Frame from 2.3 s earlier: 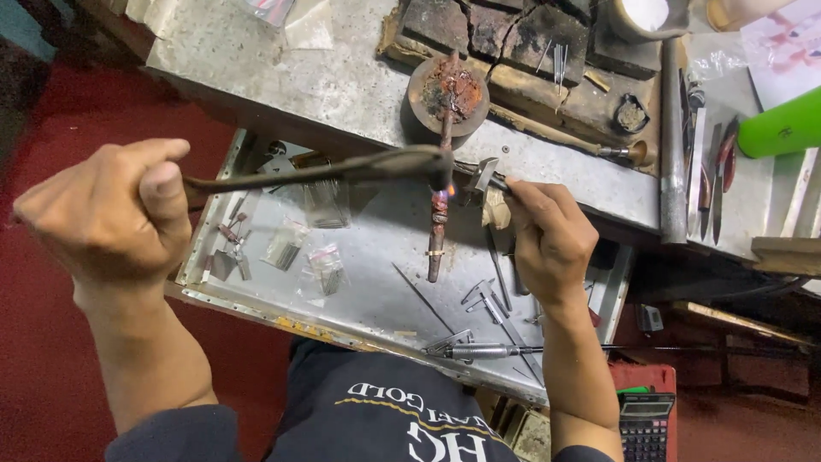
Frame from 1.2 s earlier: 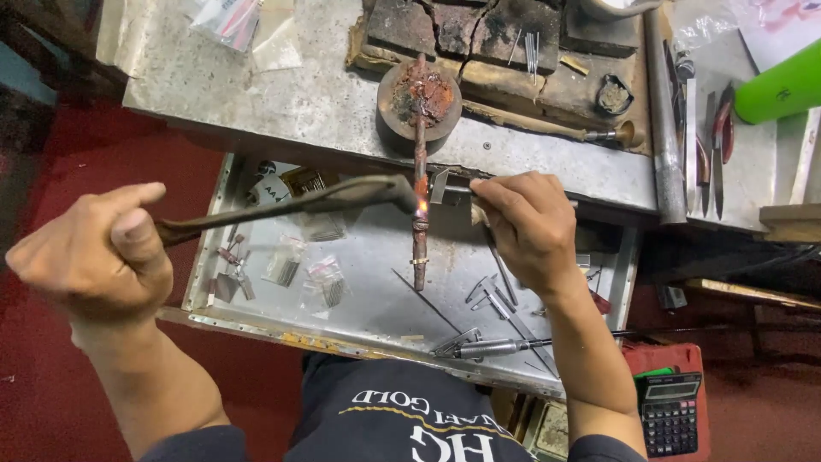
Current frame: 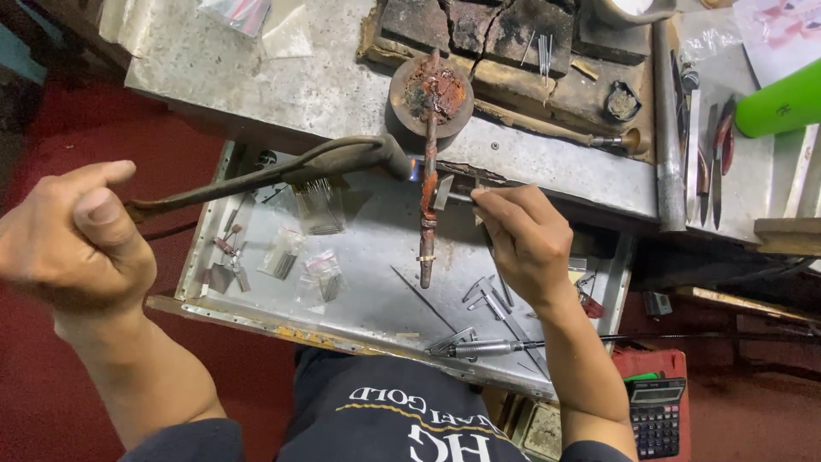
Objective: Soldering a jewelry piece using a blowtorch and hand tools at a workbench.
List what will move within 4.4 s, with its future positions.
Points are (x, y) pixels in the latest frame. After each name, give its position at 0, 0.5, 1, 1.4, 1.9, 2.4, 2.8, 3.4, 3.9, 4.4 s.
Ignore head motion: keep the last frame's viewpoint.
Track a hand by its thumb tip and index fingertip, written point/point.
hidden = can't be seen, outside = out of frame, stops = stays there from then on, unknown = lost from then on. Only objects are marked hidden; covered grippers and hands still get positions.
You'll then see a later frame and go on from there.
blowtorch: (257, 180) (291, 218) (273, 203) (280, 210) (265, 207) (289, 221) (286, 222) (277, 222) (184, 167) (200, 173)
steel rod tool with hammer-like head: (481, 201) (500, 209) (479, 215) (477, 226) (471, 246) (512, 235) (507, 236) (505, 235) (521, 149) (526, 161)
left hand: (89, 197)/(119, 169) (132, 215)/(159, 182) (111, 208)/(135, 182) (114, 216)/(140, 185) (93, 216)/(125, 188) (130, 222)/(164, 191) (124, 218)/(161, 194) (114, 224)/(149, 189) (23, 231)/(77, 198) (37, 224)/(87, 197)
right hand: (482, 204)/(478, 198) (497, 214)/(503, 201) (472, 219)/(472, 207) (471, 229)/(475, 219) (473, 241)/(476, 240) (503, 232)/(512, 230) (504, 231)/(503, 230) (481, 220)/(478, 225) (468, 169)/(455, 157) (489, 162)/(465, 159)

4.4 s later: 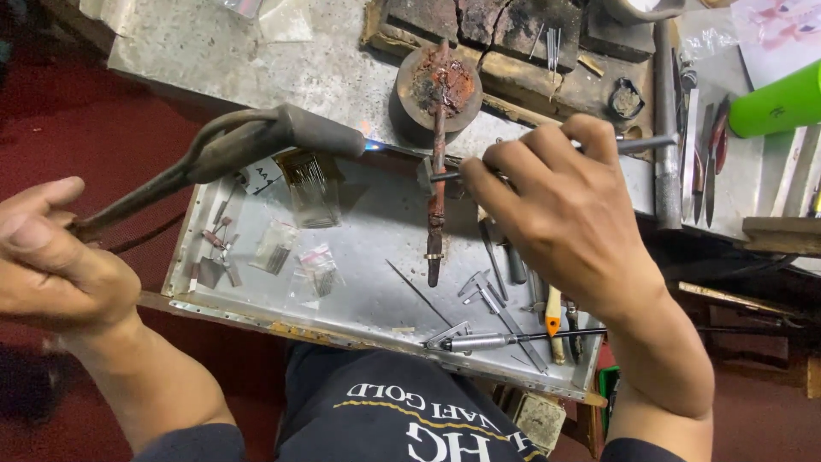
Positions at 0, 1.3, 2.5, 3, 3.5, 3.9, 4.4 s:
blowtorch: (192, 167) (218, 170) (259, 195) (241, 200) (212, 178) (294, 221) (280, 222)
steel rod tool with hammer-like head: (539, 162) (495, 221) (491, 226) (533, 215) (539, 221) (541, 213) (535, 223)
left hand: (14, 223)/(67, 191) (18, 216)/(75, 182) (68, 212)/(107, 179) (52, 214)/(102, 184) (23, 221)/(79, 187) (114, 214)/(156, 189) (95, 217)/(135, 190)
right hand: (500, 162)/(476, 158) (490, 212)/(489, 218) (484, 228)/(485, 220) (503, 201)/(500, 208) (494, 216)/(479, 212) (537, 213)/(539, 206) (529, 213)/(519, 214)

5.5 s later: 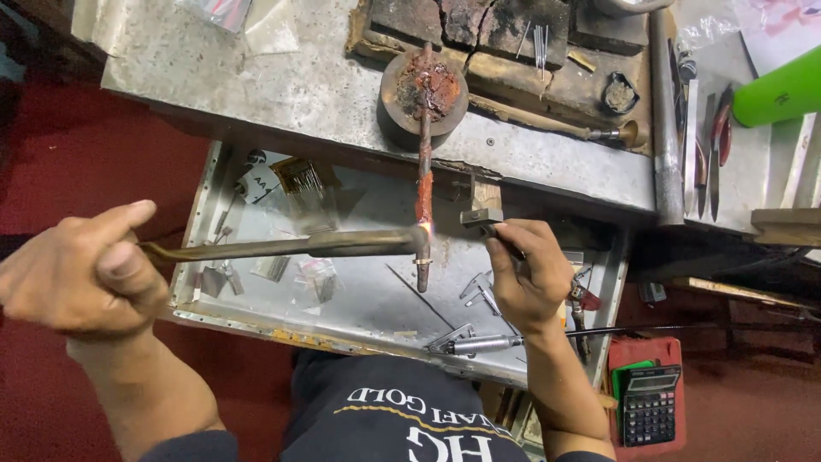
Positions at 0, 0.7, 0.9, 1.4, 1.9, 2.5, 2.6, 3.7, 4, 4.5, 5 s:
blowtorch: (285, 246) (225, 241) (247, 242) (242, 234) (283, 246) (226, 218) (231, 219) (251, 225) (241, 222) stops
steel rod tool with hammer-like head: (503, 240) (470, 242) (477, 239) (507, 239) (532, 222) (513, 220) (516, 227) (504, 229) (499, 210) (497, 219) (484, 218)
left hand: (110, 249)/(146, 202) (31, 264)/(75, 209) (48, 259)/(96, 209) (47, 256)/(96, 215) (104, 245)/(149, 213) (41, 255)/(89, 210) (45, 252)/(94, 214) (64, 244)/(117, 208) (46, 245)/(104, 211) (62, 243)/(112, 207) (54, 247)/(108, 213)
right hand: (492, 239)/(500, 228) (458, 243)/(466, 240) (478, 233)/(477, 232) (469, 231)/(458, 226) (531, 222)/(533, 213) (458, 219)/(448, 221) (460, 222)/(445, 218) (478, 219)/(473, 215) (497, 213)/(492, 199) (483, 211)/(476, 210) (485, 220)/(485, 212)

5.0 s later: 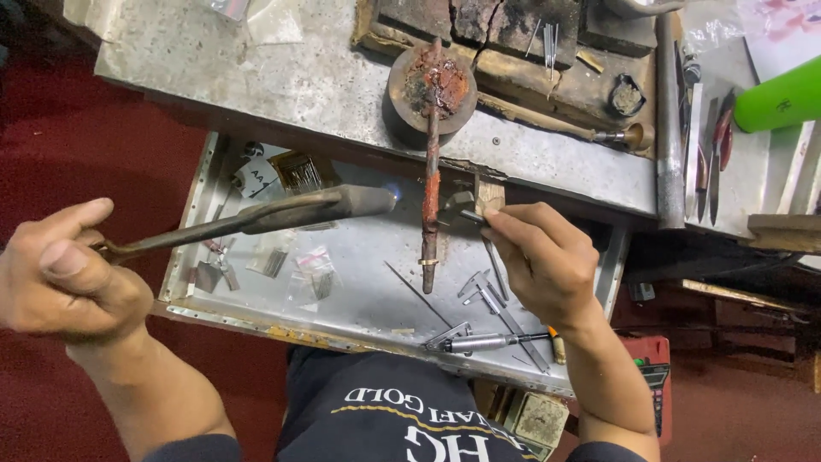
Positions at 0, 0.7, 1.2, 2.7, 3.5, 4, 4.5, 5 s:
blowtorch: (241, 222) (286, 247) (248, 235) (283, 239) (280, 258) (249, 230) (248, 231) (280, 245)
steel rod tool with hammer-like head: (490, 223) (501, 231) (481, 243) (499, 243) (497, 252) (500, 244) (519, 245) (483, 245)
left hand: (43, 245)/(100, 209) (105, 248)/(146, 202) (50, 247)/(103, 213) (112, 238)/(146, 190) (133, 311)/(149, 211) (61, 244)/(107, 203) (59, 247)/(107, 204) (136, 278)/(153, 211)
right hand: (491, 226)/(491, 218) (490, 237)/(497, 220) (476, 248)/(480, 237) (487, 240)/(496, 235) (484, 250)/(496, 245) (490, 235)/(480, 235) (476, 231)/(470, 232) (473, 249)/(475, 241)

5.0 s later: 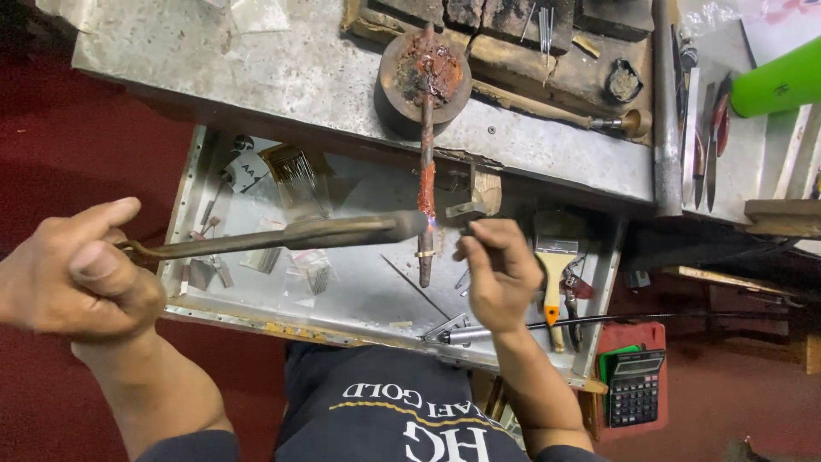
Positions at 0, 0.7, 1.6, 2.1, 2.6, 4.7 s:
blowtorch: (272, 239) (247, 235) (219, 181) (200, 181) (261, 229) (265, 268)
steel rod tool with hammer-like head: (480, 235) (471, 248) (488, 212) (508, 201) (580, 138) (583, 138)
left hand: (123, 276)/(138, 206) (40, 250)/(95, 206) (17, 230)/(78, 199) (15, 237)/(72, 202) (113, 288)/(128, 205) (106, 285)/(116, 221)
right hand: (470, 238)/(472, 231) (471, 234)/(472, 236) (483, 205)/(481, 205) (499, 203)/(499, 188) (559, 130)/(559, 121) (454, 255)/(454, 251)

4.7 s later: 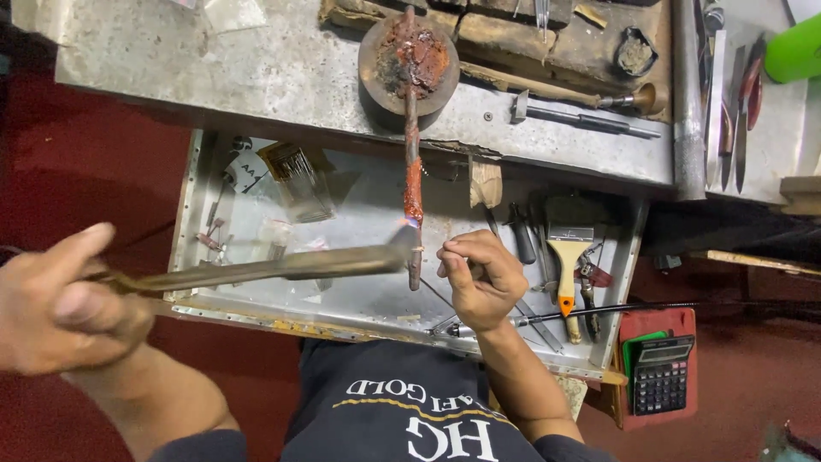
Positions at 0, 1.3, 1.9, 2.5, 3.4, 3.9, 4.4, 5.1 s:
blowtorch: (263, 269) (253, 260) (253, 260) (271, 236) (374, 93) (393, 107) (408, 120) (418, 132)
gold ring: (417, 249) (417, 249) (417, 247) (415, 241) (418, 223) stops
left hand: (102, 294)/(111, 229) (102, 316)/(106, 232) (40, 285)/(96, 226) (74, 251)/(130, 217) (388, 235)/(366, 205) (401, 223)/(380, 207) stops
right hand: (449, 252)/(449, 247) (444, 255)/(446, 247) (432, 248)/(435, 239) (426, 240)/(431, 233) (428, 224)/(429, 221) (432, 219)/(432, 215) stops

